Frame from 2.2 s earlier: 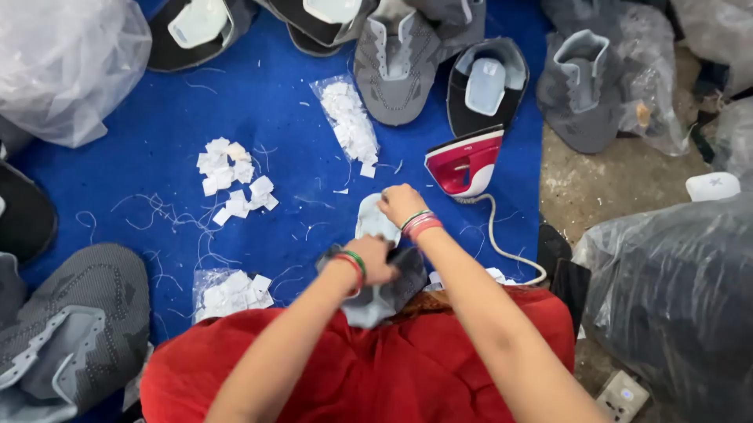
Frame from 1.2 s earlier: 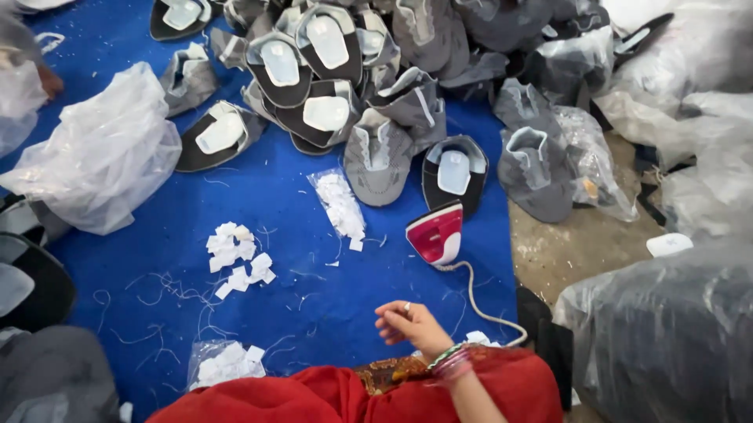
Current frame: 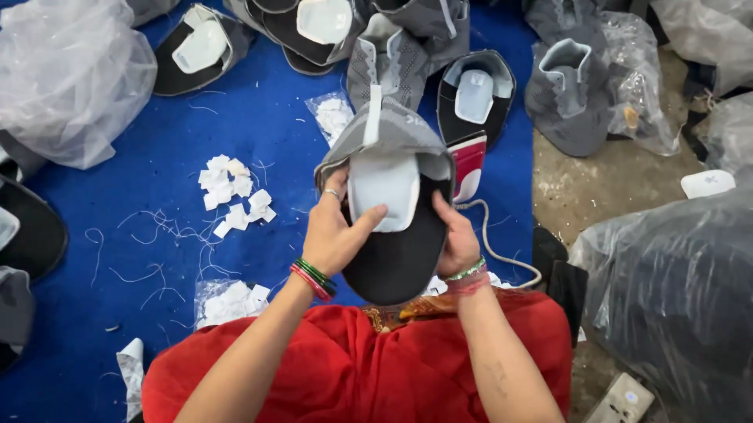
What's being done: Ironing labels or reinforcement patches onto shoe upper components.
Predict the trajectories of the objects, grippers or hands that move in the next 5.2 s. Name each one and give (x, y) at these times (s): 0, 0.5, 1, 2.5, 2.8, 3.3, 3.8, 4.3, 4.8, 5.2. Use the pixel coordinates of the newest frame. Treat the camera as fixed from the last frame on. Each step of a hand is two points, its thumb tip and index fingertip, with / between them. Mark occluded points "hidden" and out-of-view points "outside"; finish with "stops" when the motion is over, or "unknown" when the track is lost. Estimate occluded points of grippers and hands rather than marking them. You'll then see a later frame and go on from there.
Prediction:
pink and white electric iron: (468, 167) (468, 167) (468, 167) (468, 167) (468, 167) (468, 167) (468, 167) (443, 169) (398, 218) (399, 208)
grey shoe upper: (386, 206) (386, 240) (346, 265) (372, 274) (371, 272) (374, 273) (372, 274) (367, 278) (359, 290) (348, 289)
left hand: (373, 203)/(353, 170) (391, 240)/(389, 225) (289, 208)/(290, 203) (368, 211)/(368, 208) (367, 211)/(368, 207) (360, 229)/(364, 212) (359, 251)/(369, 219) (354, 244)/(369, 220) (359, 247)/(368, 226) (405, 297)/(386, 256)
right hand: (437, 189)/(407, 182) (428, 188)/(426, 189) (369, 293)/(357, 263) (372, 277)/(385, 222) (373, 276)/(386, 223) (374, 276)/(377, 217) (375, 276)/(380, 212) (442, 193)/(464, 185) (383, 230)/(404, 211) (379, 219)/(399, 202)

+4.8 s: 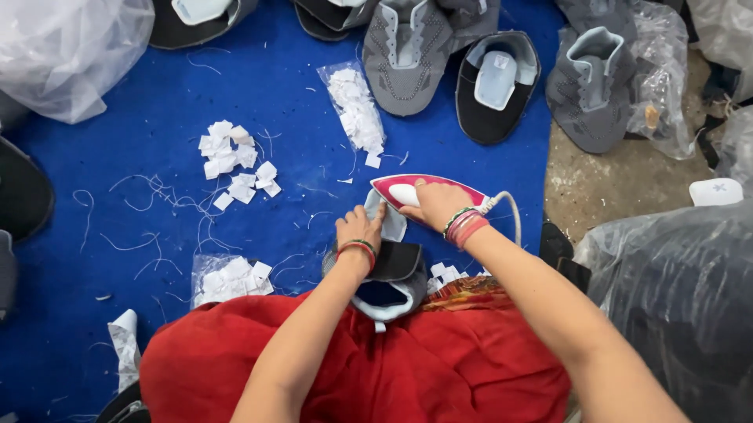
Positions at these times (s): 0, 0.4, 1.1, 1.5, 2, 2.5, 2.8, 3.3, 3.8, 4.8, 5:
pink and white electric iron: (433, 196) (433, 186) (428, 198) (439, 189) (423, 201) (441, 128) (463, 144) (469, 137) stops
grey shoe upper: (384, 267) (376, 263) (381, 266) (382, 266) (380, 266) (381, 265) (382, 263) (379, 265) (374, 205) hidden hidden
left hand: (371, 225)/(381, 205) (418, 278)/(399, 236) (424, 281)/(401, 235) (423, 280)/(402, 234) (423, 282)/(401, 234) (422, 284)/(403, 235) (421, 284)/(402, 236) (422, 284)/(402, 236) (366, 191)/(359, 197) unknown
right hand: (400, 210)/(421, 191) (396, 198)/(417, 182) (396, 202)/(414, 182) (408, 197)/(424, 178) (397, 204)/(417, 187) (429, 141)/(457, 136) (457, 160)/(473, 157) (387, 207)/(393, 195) (448, 188)/(452, 176) outside (445, 162)/(432, 162)

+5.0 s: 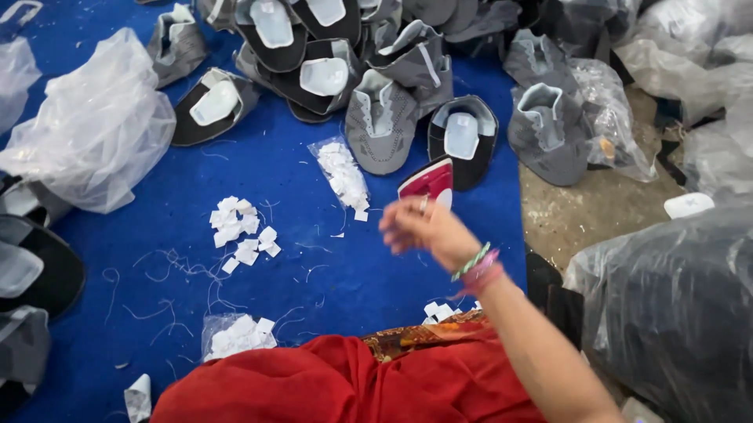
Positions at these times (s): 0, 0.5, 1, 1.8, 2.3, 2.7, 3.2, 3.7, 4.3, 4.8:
grey shoe upper: hidden (275, 310) (368, 238) (363, 292) (362, 298) (365, 302) (366, 301) (366, 303) (360, 304) (360, 307)
small white label: hidden hidden hidden hidden hidden hidden (423, 281) (400, 264) (358, 241) (358, 241)
right hand: (399, 212)/(389, 213) (416, 251)/(385, 239) (417, 243)/(391, 242) (361, 323)/(357, 295) (387, 308)/(382, 297) (437, 296)/(438, 289) (425, 282)/(422, 280) (402, 260)/(400, 257) (361, 238)/(361, 234) (360, 237)/(360, 235)

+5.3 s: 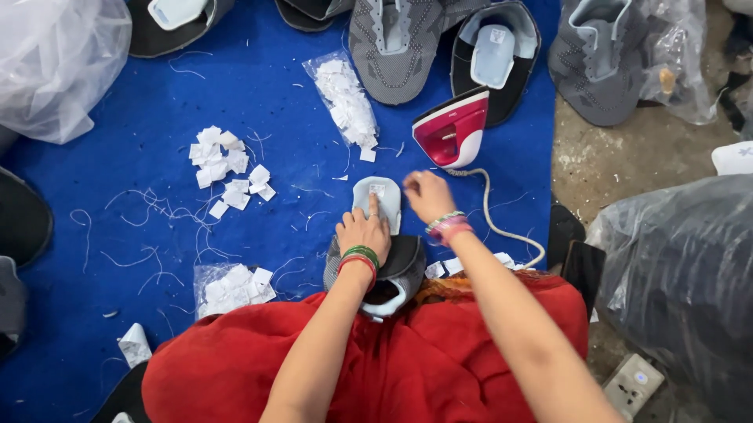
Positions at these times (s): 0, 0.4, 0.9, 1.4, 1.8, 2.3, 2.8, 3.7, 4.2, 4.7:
pink and white electric iron: (453, 130) (453, 130) (453, 130) (453, 130) (455, 129) (415, 161) (421, 183) (432, 191) (414, 180) (421, 194)
left hand: (386, 221)/(371, 193) (384, 222)/(371, 193) (386, 226)/(374, 194) (386, 226)/(373, 193) (384, 225)/(371, 193) (384, 227)/(372, 196) (394, 276)/(381, 242) (386, 291)/(381, 253) stops
right hand: (406, 192)/(405, 187) (444, 287)/(445, 286) (401, 215)/(383, 186) (403, 204)/(396, 180) (447, 153)/(481, 142) (402, 167)/(432, 157) (385, 192)/(401, 177) (399, 207)/(417, 191) (382, 189)/(401, 176) (391, 208)/(407, 189)

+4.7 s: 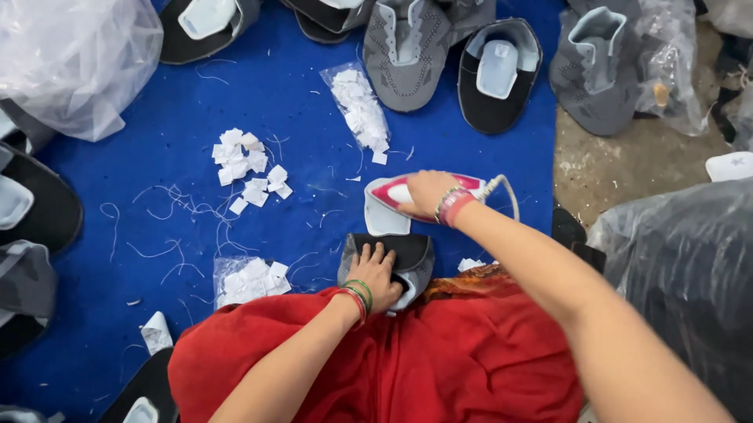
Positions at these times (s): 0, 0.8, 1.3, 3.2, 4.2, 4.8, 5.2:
pink and white electric iron: (429, 196) (459, 144) (497, 141) stops
grey shoe upper: hidden hidden hidden hidden (420, 244) (401, 246) (393, 261)
small white label: hidden hidden hidden hidden (397, 153) (389, 147) (376, 163)
right hand: (401, 209)/(416, 192) (448, 143)/(472, 139) (485, 162)/(507, 157) (448, 243)/(399, 242) (466, 186)/(468, 177) (386, 266)/(377, 245) (383, 267)/(379, 254)

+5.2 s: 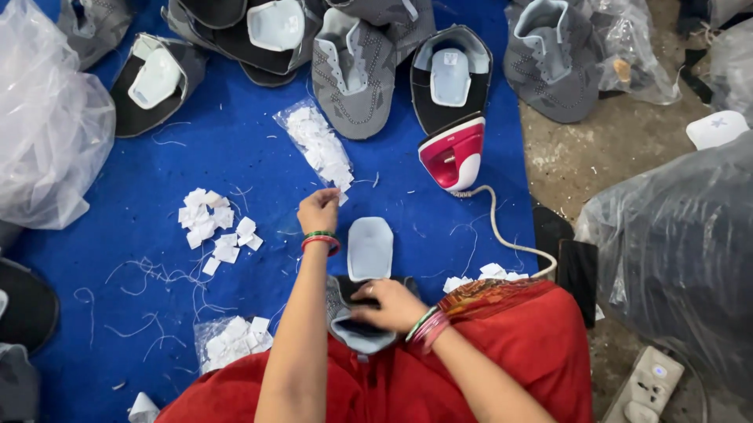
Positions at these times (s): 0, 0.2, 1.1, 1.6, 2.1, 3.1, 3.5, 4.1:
pink and white electric iron: (454, 154) (454, 154) (454, 154) (454, 154) (454, 154) (405, 232) (400, 221) (411, 238)
small white label: (341, 199) (339, 210) (365, 231) (364, 234) (365, 233) hidden hidden hidden
left hand: (334, 199)/(335, 190) (331, 209)/(332, 203) (355, 233)/(355, 227) (352, 265)/(358, 238) (353, 264)/(359, 237) (359, 270)/(362, 248) (407, 311)/(376, 274) (409, 317)/(378, 273)
right hand: (359, 309)/(353, 295) (367, 299)/(364, 259) (368, 300)/(372, 237) (371, 297)/(370, 235) (379, 274)/(381, 228) (369, 250)/(388, 229) (365, 246)/(384, 225) (379, 249)/(394, 227)

